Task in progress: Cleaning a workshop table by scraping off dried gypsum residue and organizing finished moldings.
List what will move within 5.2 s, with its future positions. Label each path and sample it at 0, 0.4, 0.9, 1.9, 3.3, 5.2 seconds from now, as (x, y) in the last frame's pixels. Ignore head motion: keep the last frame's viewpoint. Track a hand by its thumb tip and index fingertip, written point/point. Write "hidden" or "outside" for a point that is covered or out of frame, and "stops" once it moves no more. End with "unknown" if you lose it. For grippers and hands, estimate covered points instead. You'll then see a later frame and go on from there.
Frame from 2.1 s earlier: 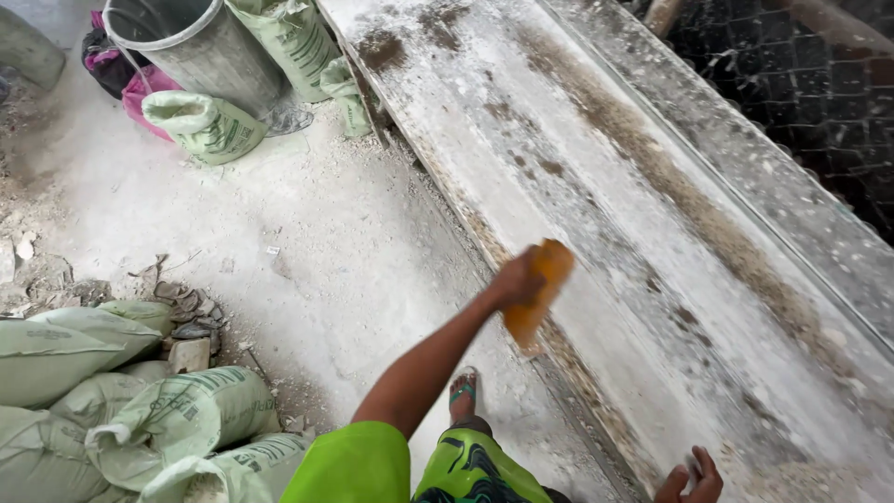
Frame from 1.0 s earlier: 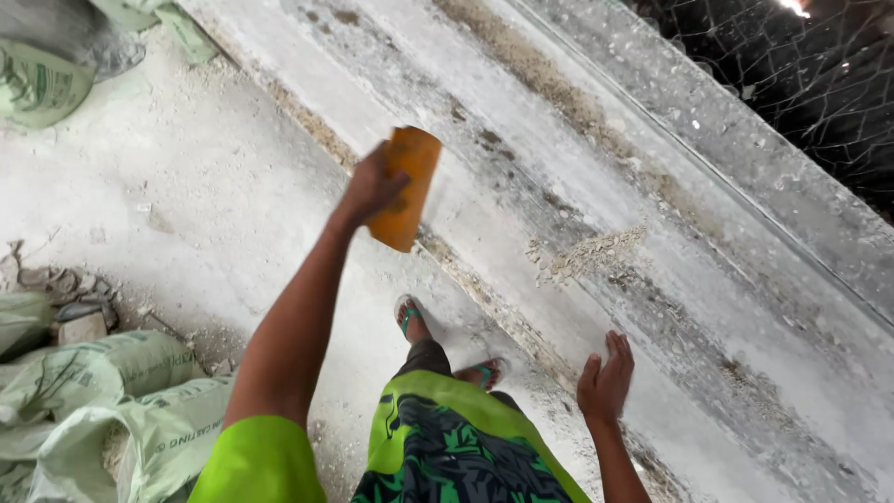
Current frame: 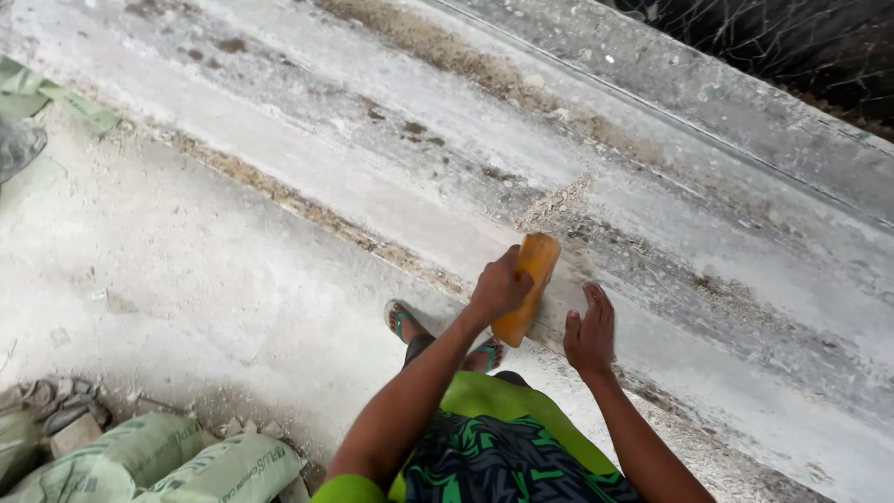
orange plastic scraper: (527, 288) (482, 230) (414, 272) (388, 331) (524, 318) (487, 318)
left hand: (523, 269)/(512, 243) (477, 216)/(471, 195) (407, 262)/(394, 241) (378, 335)/(364, 323) (510, 335)/(503, 313) (475, 303)/(455, 280)
right hand: (572, 309)/(585, 287) (579, 307)/(594, 282) (562, 265)/(563, 250) (499, 241)/(476, 238) (524, 244)/(489, 250) unknown

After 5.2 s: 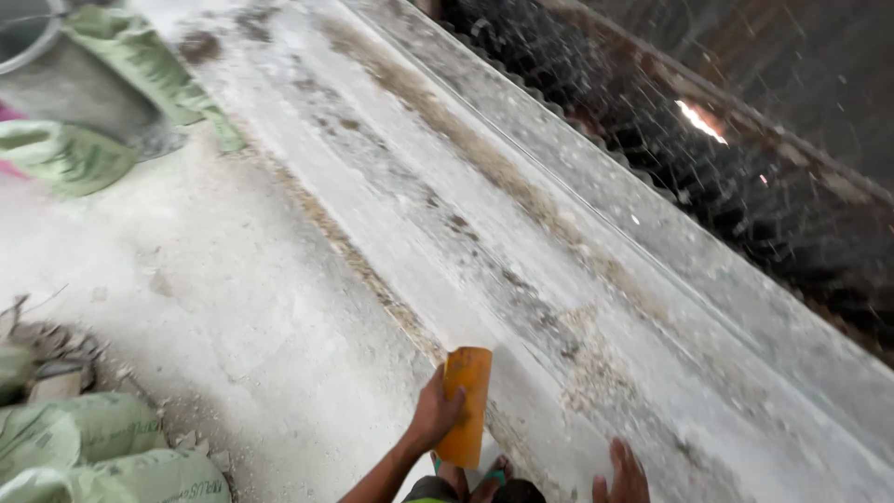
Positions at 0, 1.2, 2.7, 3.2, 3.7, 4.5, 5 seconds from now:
orange plastic scraper: (465, 405) (607, 490) (681, 364) (781, 459) (569, 385) (553, 496) outside
left hand: (459, 387)/(448, 360) (599, 463)/(588, 431) (686, 359)/(694, 334) (796, 415)/(799, 394) (576, 380)/(577, 353) (557, 494)/(554, 470) outside

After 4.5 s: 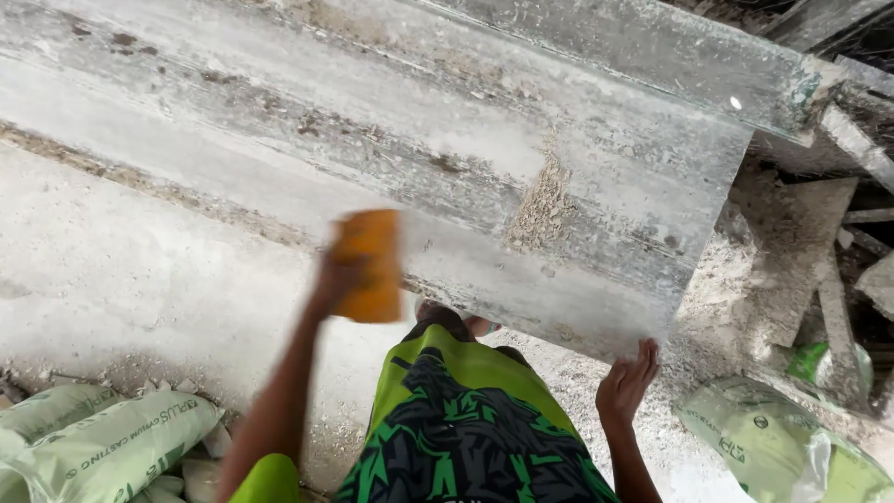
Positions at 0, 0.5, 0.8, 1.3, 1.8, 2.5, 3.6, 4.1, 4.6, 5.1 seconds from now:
orange plastic scraper: (367, 265) (427, 262) (556, 314) (484, 303) (620, 311) (672, 265) (466, 108) (712, 221) (584, 148) (603, 171)
left hand: (366, 262)/(363, 246) (436, 253)/(439, 238) (552, 303)/(547, 291) (491, 293)/(489, 270) (618, 300)/(609, 280) (665, 251)/(655, 229) (470, 115)/(466, 104) (715, 201)/(711, 172) (589, 137)/(583, 121) (608, 163)/(602, 152)
right hand: (622, 356)/(640, 338) (668, 398)/(679, 389) (645, 412)/(650, 402) (652, 397)/(646, 384) (705, 358)/(705, 346) (717, 298)/(719, 288) (679, 279)/(692, 272) (681, 283)/(695, 274) (676, 279)/(689, 274) (691, 283)/(682, 271)

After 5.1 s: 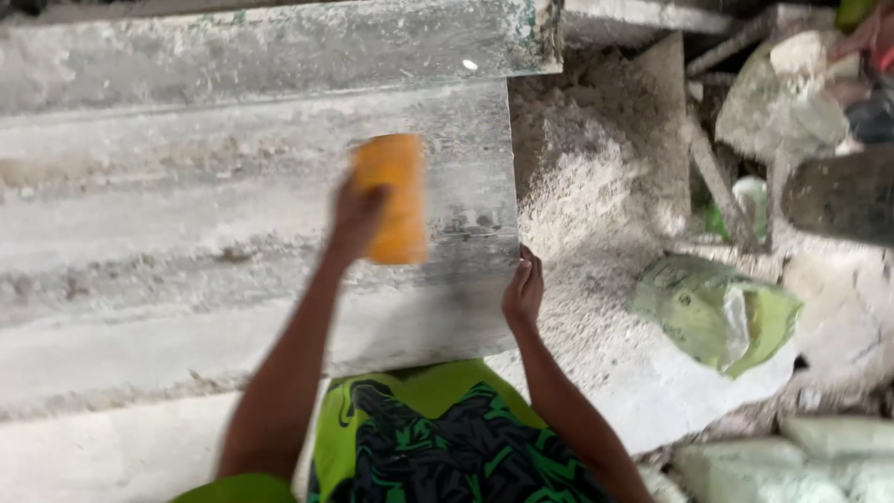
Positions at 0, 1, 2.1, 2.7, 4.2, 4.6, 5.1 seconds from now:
orange plastic scraper: (391, 198) (256, 489) outside outside outside outside outside
left hand: (389, 190)/(383, 179) (241, 494)/(230, 468) outside outside outside outside outside
right hand: (527, 259)/(523, 244) (415, 312)/(418, 289) outside outside outside outside outside

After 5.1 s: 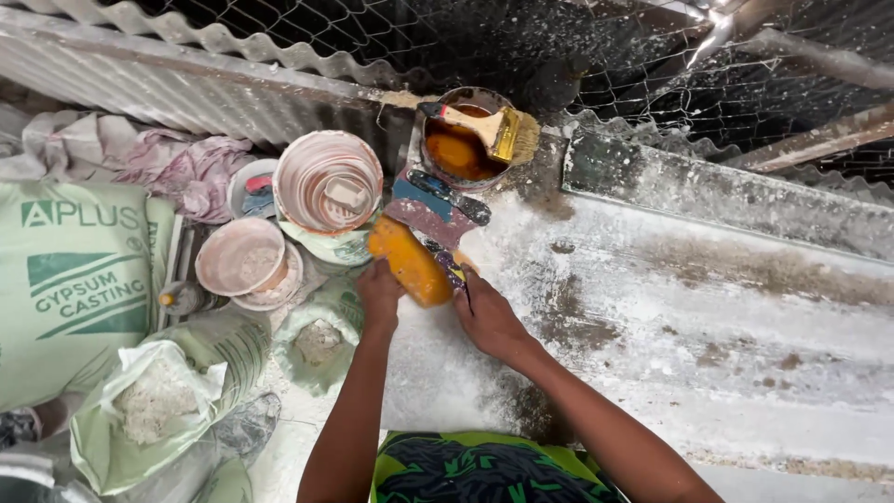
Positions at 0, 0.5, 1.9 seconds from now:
orange plastic scraper: (415, 261) (456, 248) (466, 251)
putty knife with purple and yellow handle: (447, 265) (452, 285) (459, 236)
left hand: (380, 258)/(392, 260) (398, 250)/(395, 247) (559, 380)/(567, 344)
right hand: (460, 292)/(466, 266) (478, 320)/(480, 297) (546, 328)/(498, 317)

